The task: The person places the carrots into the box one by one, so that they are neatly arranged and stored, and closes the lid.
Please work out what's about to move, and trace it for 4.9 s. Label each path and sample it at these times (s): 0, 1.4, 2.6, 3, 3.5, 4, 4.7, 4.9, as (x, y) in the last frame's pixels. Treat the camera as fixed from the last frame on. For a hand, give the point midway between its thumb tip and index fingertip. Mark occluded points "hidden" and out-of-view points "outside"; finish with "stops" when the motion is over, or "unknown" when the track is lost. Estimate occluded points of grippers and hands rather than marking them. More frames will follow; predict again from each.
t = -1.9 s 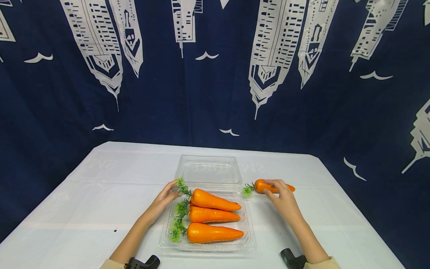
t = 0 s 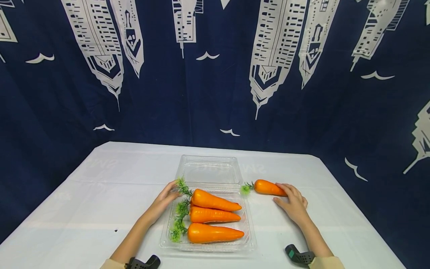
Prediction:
orange carrot with green leaves: (271, 189) (270, 192) (272, 190) (276, 185) (281, 182) (283, 179) (276, 176) (273, 176)
right hand: (279, 190) (280, 193) (284, 191) (288, 187) (293, 185) (296, 181) (289, 179) (286, 179)

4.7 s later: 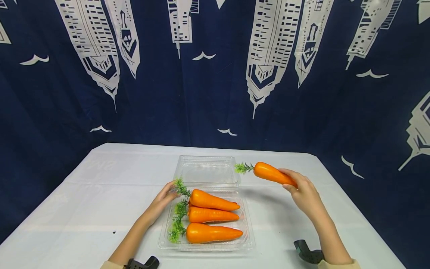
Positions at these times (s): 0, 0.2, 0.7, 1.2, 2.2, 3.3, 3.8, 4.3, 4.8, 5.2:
orange carrot with green leaves: (273, 175) (270, 175) (261, 177) (252, 182) (224, 203) (209, 219) (212, 221) stops
right hand: (286, 177) (283, 178) (274, 180) (266, 185) (237, 205) (221, 219) (223, 221) (224, 220) (233, 208) (240, 198)

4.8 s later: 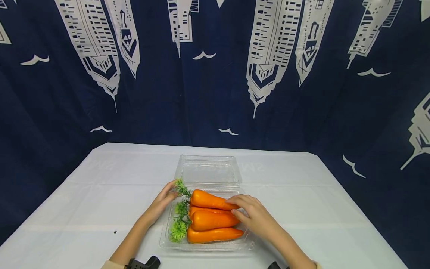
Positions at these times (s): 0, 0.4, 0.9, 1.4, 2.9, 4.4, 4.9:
right hand: (233, 207) (240, 198) (248, 188) (250, 189) (247, 192) stops

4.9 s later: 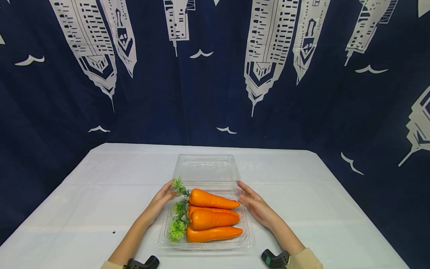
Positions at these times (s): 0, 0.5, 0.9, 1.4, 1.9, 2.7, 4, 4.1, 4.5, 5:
clear plastic hinged box lid: (206, 168) (206, 168) (206, 168) (206, 168) (206, 168) (207, 167) (207, 159) stops

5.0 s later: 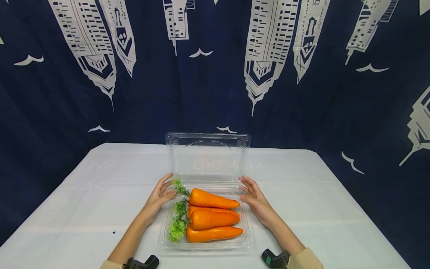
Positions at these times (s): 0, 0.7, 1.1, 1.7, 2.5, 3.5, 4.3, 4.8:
clear plastic hinged box lid: (208, 157) (208, 179) (208, 190) (208, 199) (207, 209) stops
left hand: (178, 183) (173, 181) (177, 177) (181, 183) (188, 192) (188, 193) (174, 201) (170, 220)
right hand: (246, 186) (252, 187) (251, 187) (247, 184) (243, 192) (244, 192) (252, 209) (252, 218)

